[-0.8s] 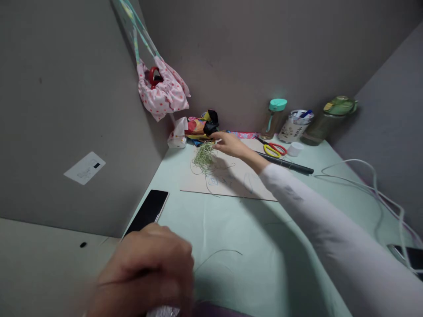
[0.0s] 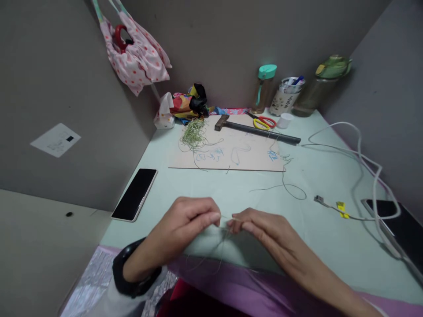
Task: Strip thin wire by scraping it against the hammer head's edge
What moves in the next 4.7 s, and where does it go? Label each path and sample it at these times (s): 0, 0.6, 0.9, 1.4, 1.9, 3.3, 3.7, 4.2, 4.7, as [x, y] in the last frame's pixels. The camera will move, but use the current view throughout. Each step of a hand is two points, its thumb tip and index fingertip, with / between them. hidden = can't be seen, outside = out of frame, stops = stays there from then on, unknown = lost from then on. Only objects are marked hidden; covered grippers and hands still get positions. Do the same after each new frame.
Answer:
thin pale green wire strand: [224, 222] [234, 175] [234, 172] [232, 175] [228, 178] [231, 193] [231, 178] [227, 172] [238, 180]
left hand: [220, 211]/[216, 229] [230, 163]/[229, 170] [230, 161]/[229, 168] [225, 168]/[227, 171] [224, 175]/[227, 179] outside outside [216, 298]/[219, 306] outside/[225, 301]
right hand: [241, 222]/[234, 239] [245, 168]/[242, 176] [245, 166]/[241, 174] [243, 177]/[239, 181] [244, 191]/[235, 189] [247, 309]/outside [237, 299]/[232, 308] [228, 289]/[219, 300] [281, 298]/[266, 293]

